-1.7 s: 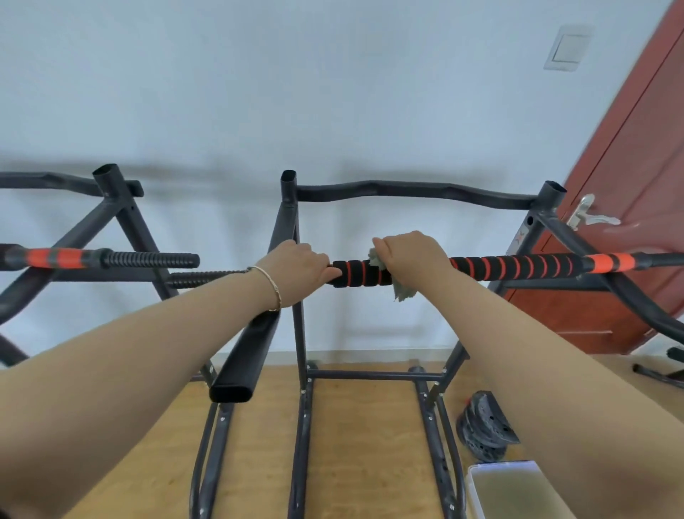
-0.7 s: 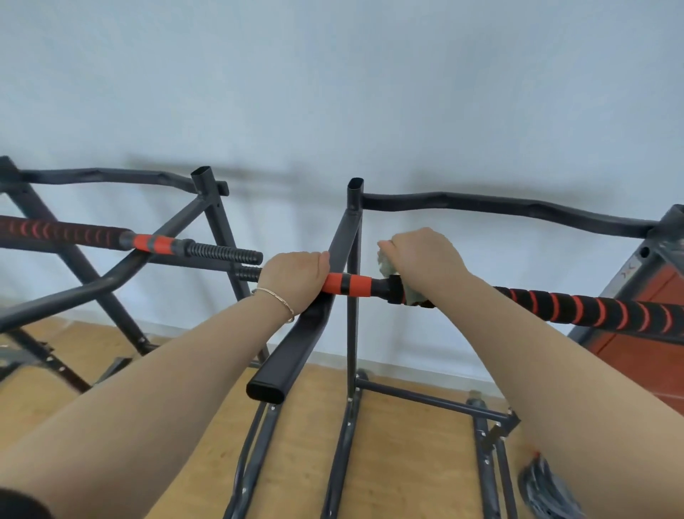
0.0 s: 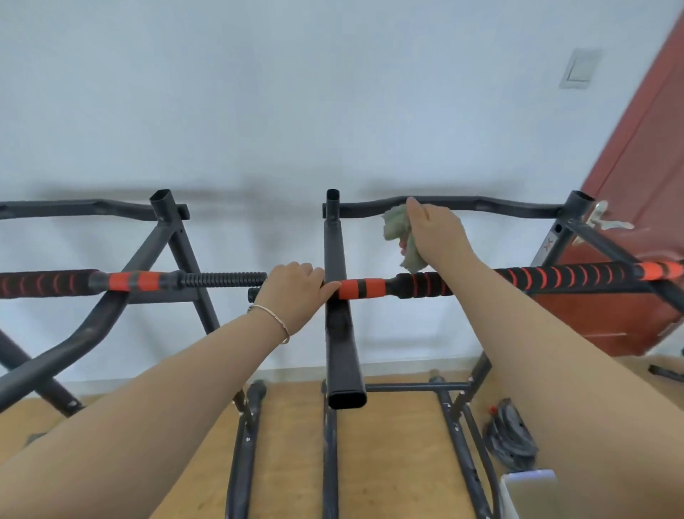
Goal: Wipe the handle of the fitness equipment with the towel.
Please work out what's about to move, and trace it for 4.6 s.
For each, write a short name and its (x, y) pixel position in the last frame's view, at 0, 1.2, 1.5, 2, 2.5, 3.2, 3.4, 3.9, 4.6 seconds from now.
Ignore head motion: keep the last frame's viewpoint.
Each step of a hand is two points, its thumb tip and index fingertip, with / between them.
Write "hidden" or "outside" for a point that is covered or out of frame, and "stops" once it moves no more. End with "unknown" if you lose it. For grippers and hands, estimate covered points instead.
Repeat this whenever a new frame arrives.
green towel: (403, 233) (256, 272) (252, 275) (233, 263) (222, 268) (211, 291) (209, 287) (216, 287) (212, 280)
black and red barbell bar: (21, 285) (21, 285) (21, 285) (21, 285) (21, 285) (21, 285) outside outside outside
left hand: (312, 296)/(324, 287) (196, 270)/(209, 266) (188, 248)/(207, 260) (188, 254)/(176, 220) (182, 273)/(156, 274) (191, 272)/(192, 259) (190, 286)/(183, 280) (192, 281)/(184, 282) (194, 279)/(182, 281)
right hand: (410, 209)/(400, 232) (264, 259)/(254, 249) (262, 253)/(249, 250) (250, 230)/(240, 228) (252, 252)/(242, 234) (217, 274)/(216, 261) (208, 291)/(208, 283) (232, 284)/(230, 280) (214, 288)/(223, 287)

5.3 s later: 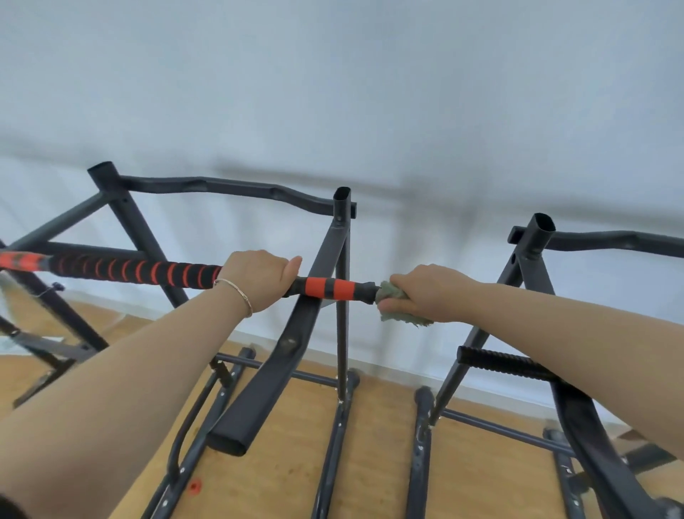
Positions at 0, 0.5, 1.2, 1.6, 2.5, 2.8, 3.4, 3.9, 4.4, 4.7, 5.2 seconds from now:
green towel: (395, 303) (399, 301) (324, 284) (341, 299) (324, 287) (289, 271) (307, 251) (295, 242) (285, 247) (250, 230) (265, 252)
black and red barbell bar: (162, 273) (169, 272) (169, 270) (173, 263) (185, 257) (185, 249) (194, 248) (184, 236) (180, 242) (191, 242) (198, 248)
left hand: (284, 281)/(284, 270) (280, 279)/(278, 273) (255, 271)/(264, 266) (263, 271)/(263, 268) (258, 265)/(255, 263) (236, 250)/(244, 246) (238, 244)/(237, 244) (227, 232)/(232, 225) (223, 240)/(233, 236) (229, 239)/(241, 235) (218, 240)/(227, 237)
right hand: (379, 302)/(404, 299) (373, 272)/(400, 305) (306, 293)/(336, 286) (316, 249)/(325, 284) (291, 255)/(316, 279) (271, 249)/(283, 274) (304, 239)/(311, 242) (271, 263)/(295, 249) (265, 251)/(301, 253) (245, 218)/(254, 242) (247, 262)/(274, 254)

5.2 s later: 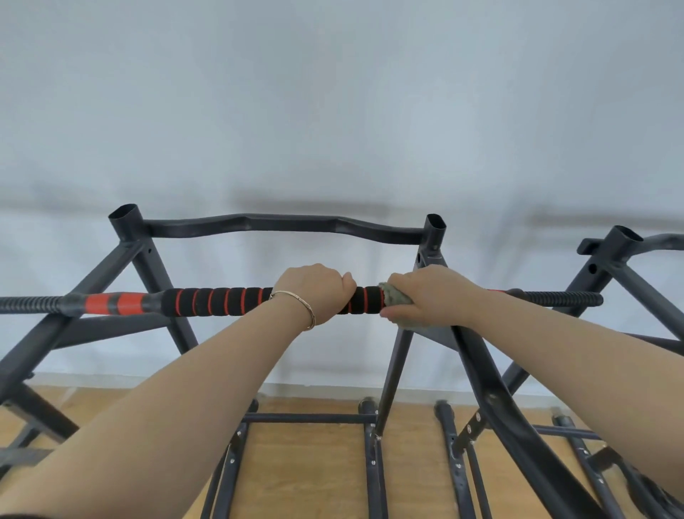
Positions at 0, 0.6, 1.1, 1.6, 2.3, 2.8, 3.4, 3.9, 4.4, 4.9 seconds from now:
green towel: (395, 295) (399, 305) (396, 289) (405, 288) (352, 306) (363, 316) (337, 307) (351, 313) (330, 316) (341, 307)
black and red barbell bar: (299, 301) (301, 300) (306, 300) (306, 300) (323, 294) (321, 295) (309, 297) (291, 298) (276, 296) (286, 287)
left hand: (325, 289)/(334, 283) (311, 293)/(319, 288) (371, 269)/(369, 275) (375, 262)/(368, 246) (310, 262)/(305, 260) (283, 290)/(281, 299) (254, 293)/(261, 284) (255, 293)/(259, 284) (242, 295)/(240, 293) (296, 268)/(293, 264)
right hand: (379, 310)/(402, 296) (383, 290)/(390, 270) (398, 237)/(383, 255) (397, 260)/(396, 238) (363, 280)/(360, 278) (326, 302)/(354, 301) (317, 315)/(343, 301) (295, 283)/(326, 302) (277, 298)/(309, 320) (363, 301)/(370, 295)

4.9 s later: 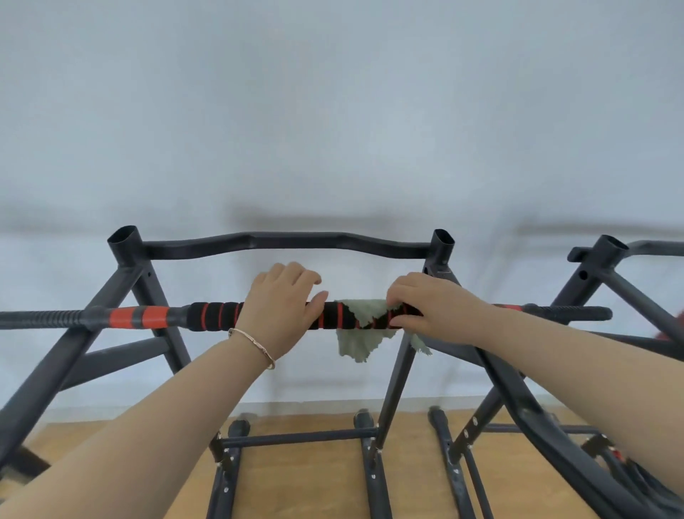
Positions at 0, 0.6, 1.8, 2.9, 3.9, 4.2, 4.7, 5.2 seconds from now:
green towel: (367, 326) (373, 304) (375, 343) (350, 366) (310, 338) stops
black and red barbell bar: (333, 315) (377, 326) (377, 326) (350, 345) (350, 319) (346, 319) (338, 318) (331, 316)
left hand: (322, 290)/(315, 285) (355, 280)/(357, 287) (392, 305)/(372, 298) (385, 335)/(346, 332) (334, 310)/(293, 315) (333, 309)/(296, 312) (328, 296)/(286, 318) (329, 295)/(286, 319)
right hand: (389, 320)/(395, 313) (397, 316)/(389, 282) (400, 309)/(401, 309) (391, 306)/(410, 334) (379, 317)/(405, 313) (350, 299)/(382, 318) (354, 318)/(382, 317) (353, 300)/(388, 324)

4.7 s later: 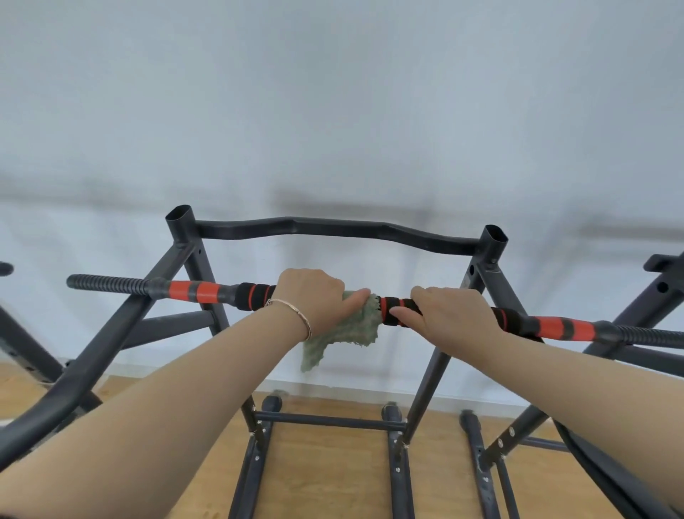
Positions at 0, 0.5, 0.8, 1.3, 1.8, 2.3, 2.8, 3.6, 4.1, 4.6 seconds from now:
green towel: (346, 325) (348, 324) (346, 322) (345, 303) (382, 298) (351, 297) (344, 290) (350, 302) (346, 305) (352, 310)
black and red barbell bar: (376, 309) (371, 308) (360, 306) (345, 310) (345, 310) (390, 284) (400, 281) (398, 293) (395, 294) (393, 291)
left hand: (366, 286)/(323, 304) (367, 285)/(323, 306) (350, 277)/(329, 294) (344, 260)/(336, 263) (366, 259)/(353, 237) (400, 292)/(397, 280) (402, 280)/(394, 281) (383, 283)/(382, 288) (379, 273)/(360, 298) (367, 264)/(343, 292)
right hand: (392, 311)/(421, 313) (392, 293)/(427, 321) (387, 304)/(407, 298) (397, 281)/(399, 280) (441, 263)/(433, 253) (456, 292)/(435, 276) (428, 277)/(451, 299) (419, 283)/(454, 318) (420, 293)/(454, 310) (414, 298)/(450, 307)

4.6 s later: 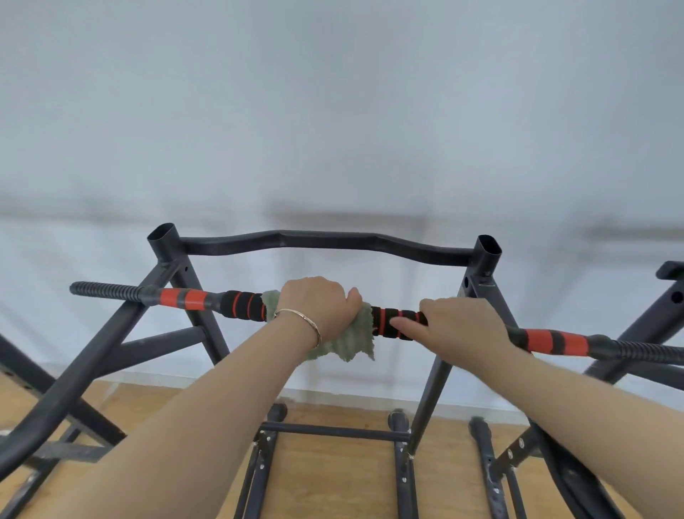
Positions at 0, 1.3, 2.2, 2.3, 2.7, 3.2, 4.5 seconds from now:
green towel: (333, 332) (327, 324) (245, 343) (240, 351) (259, 348) (259, 349) (236, 344)
black and red barbell bar: (363, 320) (336, 332) (308, 369) (308, 368) (314, 353) (310, 351) (308, 349)
left hand: (348, 283)/(324, 312) (322, 284)/(315, 290) (282, 331)/(285, 318) (276, 328)/(281, 319) (282, 297)/(255, 328) (280, 295)/(256, 326) (225, 306)/(228, 315)
right hand: (395, 320)/(436, 327) (344, 327)/(357, 316) (306, 301)/(315, 308) (311, 303)/(333, 322) (331, 316)/(355, 338) (308, 319)/(353, 349) (295, 317)/(339, 344)

